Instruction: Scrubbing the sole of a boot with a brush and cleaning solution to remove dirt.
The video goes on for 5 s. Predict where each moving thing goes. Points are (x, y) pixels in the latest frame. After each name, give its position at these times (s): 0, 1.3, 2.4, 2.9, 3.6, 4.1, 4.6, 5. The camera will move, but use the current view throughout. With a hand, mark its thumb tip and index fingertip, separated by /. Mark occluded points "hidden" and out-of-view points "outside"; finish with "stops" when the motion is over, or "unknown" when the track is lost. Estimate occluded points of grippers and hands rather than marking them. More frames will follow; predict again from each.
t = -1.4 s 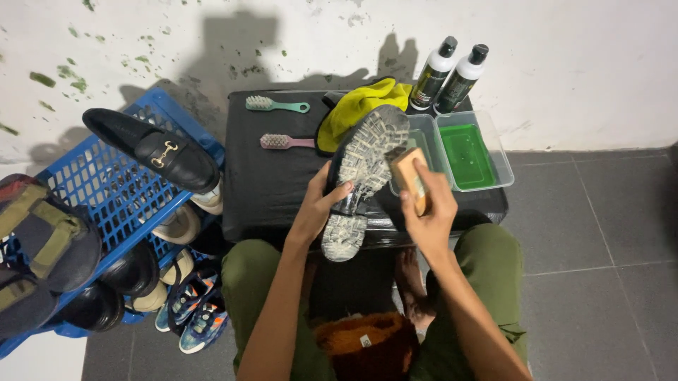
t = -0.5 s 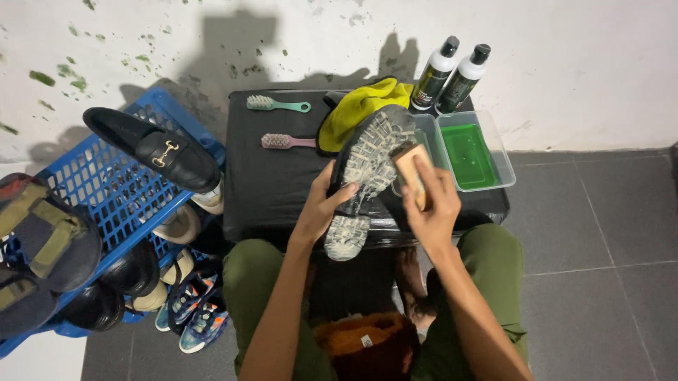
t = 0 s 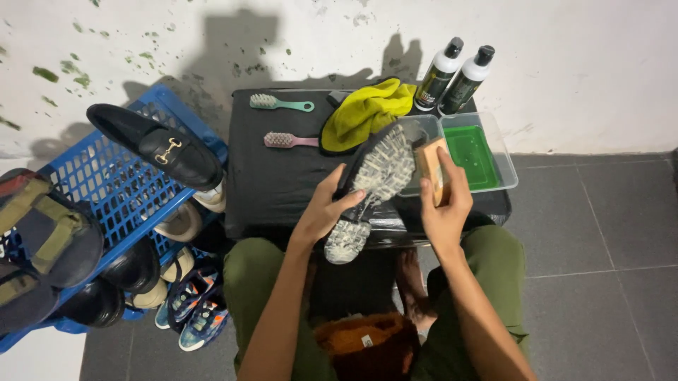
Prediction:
black shoe with soapy treaded sole: (366, 190) (370, 198) (365, 199) (365, 202) (364, 205) (363, 193) (324, 146) (307, 142)
wooden scrub brush: (431, 171) (441, 168) (428, 169) (437, 164) (435, 165) (458, 163) (407, 189) (405, 184)
left hand: (361, 195)/(345, 165) (370, 204)/(350, 172) (366, 203)/(348, 172) (362, 206)/(350, 172) (362, 210)/(346, 178) (360, 200)/(357, 166) (323, 161)/(305, 143) (319, 160)/(303, 149)
right hand: (424, 180)/(439, 155) (435, 175)/(446, 148) (419, 179)/(433, 153) (432, 172)/(440, 145) (428, 172)/(438, 147) (453, 167)/(469, 140) (398, 199)/(408, 169) (399, 193)/(409, 165)

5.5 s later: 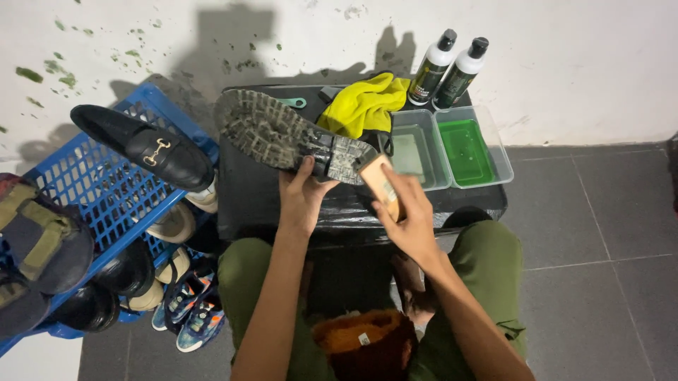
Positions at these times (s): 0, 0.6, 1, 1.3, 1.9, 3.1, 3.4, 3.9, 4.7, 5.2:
wooden scrub brush: (381, 185) (390, 174) (386, 177) (384, 178) (371, 194) (382, 177) (375, 186) (378, 178) (382, 177) (378, 181)
left hand: (307, 160)/(295, 148) (307, 158)/(291, 146) (310, 160)/(289, 146) (313, 160)/(290, 145) (311, 161)/(290, 147) (308, 158)/(292, 146) (308, 159)/(291, 146) (311, 159)/(293, 146) (310, 159)/(292, 147) (330, 171)/(298, 150)
right hand: (375, 202)/(384, 169) (385, 189)/(388, 161) (384, 192)/(380, 167) (383, 193)/(377, 169) (368, 210)/(363, 186) (377, 192)/(379, 166) (369, 202)/(371, 174) (375, 193)/(379, 166) (377, 191)/(383, 162) (372, 197)/(378, 169)

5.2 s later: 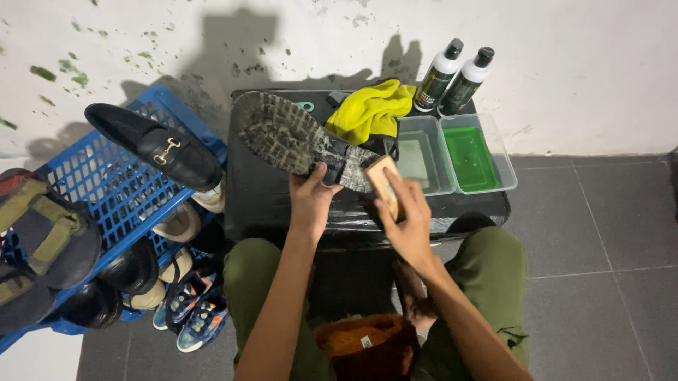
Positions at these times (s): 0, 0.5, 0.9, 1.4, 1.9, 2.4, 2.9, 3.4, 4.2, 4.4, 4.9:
wooden scrub brush: (385, 185) (380, 191) (378, 189) (416, 193) (382, 189) (390, 185) (379, 190) (380, 188) (375, 191) (380, 188) (378, 194)
left hand: (338, 174)/(306, 153) (326, 167)/(302, 152) (324, 164)/(301, 148) (319, 165)/(306, 154) (320, 166)/(308, 154) (323, 166)/(306, 153) (323, 163)/(305, 151) (335, 171)/(311, 151) (331, 167)/(307, 152) (329, 165)/(306, 151) (343, 167)/(312, 156)
right hand: (378, 200)/(386, 173) (374, 206)/(380, 179) (374, 205)/(380, 179) (404, 210)/(425, 182) (379, 203)/(386, 176) (387, 198)/(394, 171) (375, 205)/(382, 179) (375, 203)/(383, 176) (369, 209)/(378, 177) (378, 203)/(387, 174) (374, 209)/(382, 178)

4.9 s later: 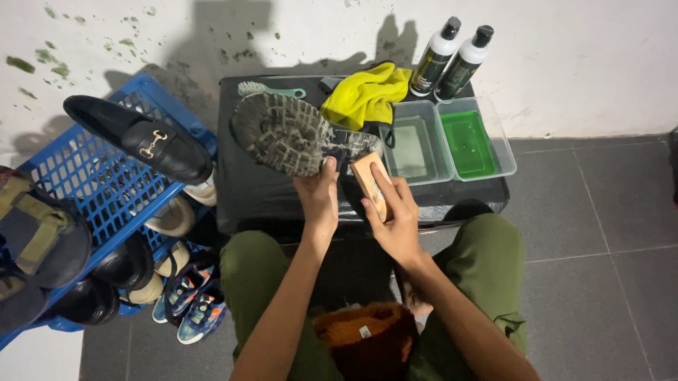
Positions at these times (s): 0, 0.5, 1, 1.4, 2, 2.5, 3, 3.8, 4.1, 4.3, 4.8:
black shoe with soapy treaded sole: (307, 140) (305, 135) (321, 134) (341, 140) (358, 152) (364, 151) (369, 155) (367, 155) (365, 153) (371, 155) (378, 157)
wooden scrub brush: (372, 184) (392, 172) (386, 177) (402, 171) (401, 169) (396, 170) (409, 150) (390, 172) (386, 174) (405, 161) (403, 170)
left hand: (335, 157)/(304, 146) (332, 156)/(300, 138) (340, 157)/(291, 121) (345, 169)/(313, 130) (363, 170)/(329, 131) (365, 170)/(335, 132) (370, 171)/(339, 132) (368, 180)/(342, 137) (370, 185)/(344, 138) (374, 180)/(341, 137) (377, 185)/(351, 137)
right hand: (368, 199)/(376, 167) (388, 183)/(399, 152) (382, 189)/(389, 160) (395, 186)/(409, 154) (400, 181)/(409, 150) (393, 187)/(404, 156) (407, 166)/(418, 137) (383, 191)/(395, 158) (386, 191)/(395, 156) (403, 175)/(415, 140) (400, 186)/(413, 150)

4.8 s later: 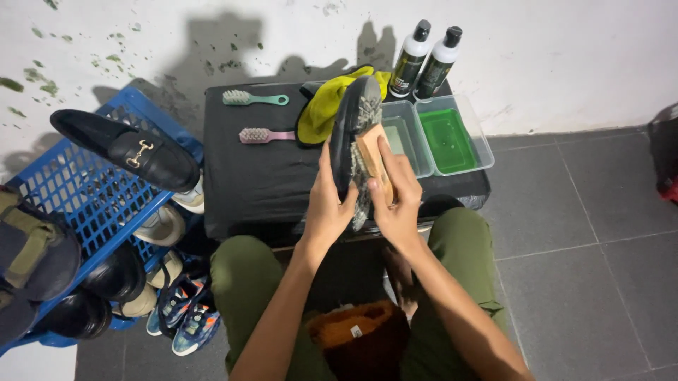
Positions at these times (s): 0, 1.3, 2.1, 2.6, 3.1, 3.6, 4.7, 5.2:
black shoe with soapy treaded sole: (352, 152) (351, 151) (332, 169) (341, 172) (348, 170) (352, 172) (340, 168) (321, 169)
wooden scrub brush: (374, 162) (401, 121) (362, 135) (394, 133) (390, 142) (409, 131) (403, 131) (345, 158)
left hand: (353, 178)/(325, 135) (349, 179)/(319, 137) (337, 194)/(310, 148) (338, 205)/(314, 161) (347, 203)/(322, 160) (347, 203)/(323, 159) (331, 201)/(310, 162) (321, 186)/(292, 140)
right hand: (372, 177)/(382, 143) (398, 130)/(411, 90) (355, 156)/(368, 119) (392, 145)/(404, 108) (384, 161)/(401, 126) (407, 146)/(420, 112) (406, 153)/(410, 116) (339, 178)/(339, 145)

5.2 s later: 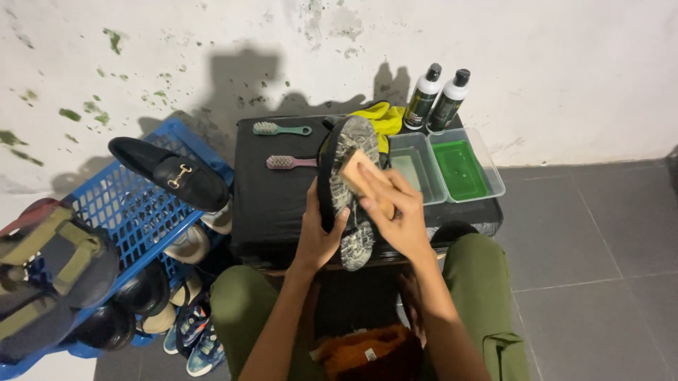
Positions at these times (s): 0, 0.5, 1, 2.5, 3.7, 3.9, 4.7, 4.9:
black shoe with soapy treaded sole: (344, 190) (336, 182) (346, 182) (374, 181) (380, 181) (389, 186) (354, 204) (360, 207)
wooden scrub brush: (367, 181) (364, 186) (373, 197) (394, 191) (408, 186) (424, 181) (381, 200) (412, 180)
left hand: (344, 205)/(319, 164) (336, 199)/(308, 164) (348, 201)/(322, 168) (371, 207)/(350, 164) (379, 206)/(356, 167) (389, 208)/(364, 169) (352, 224)/(335, 185) (353, 223)/(337, 184)
right hand: (360, 198)/(362, 170) (359, 198)/(361, 174) (369, 210)/(370, 185) (392, 208)/(400, 182) (408, 199)/(416, 173) (420, 194)/(431, 167) (368, 217)/(381, 189) (408, 191)/(419, 165)

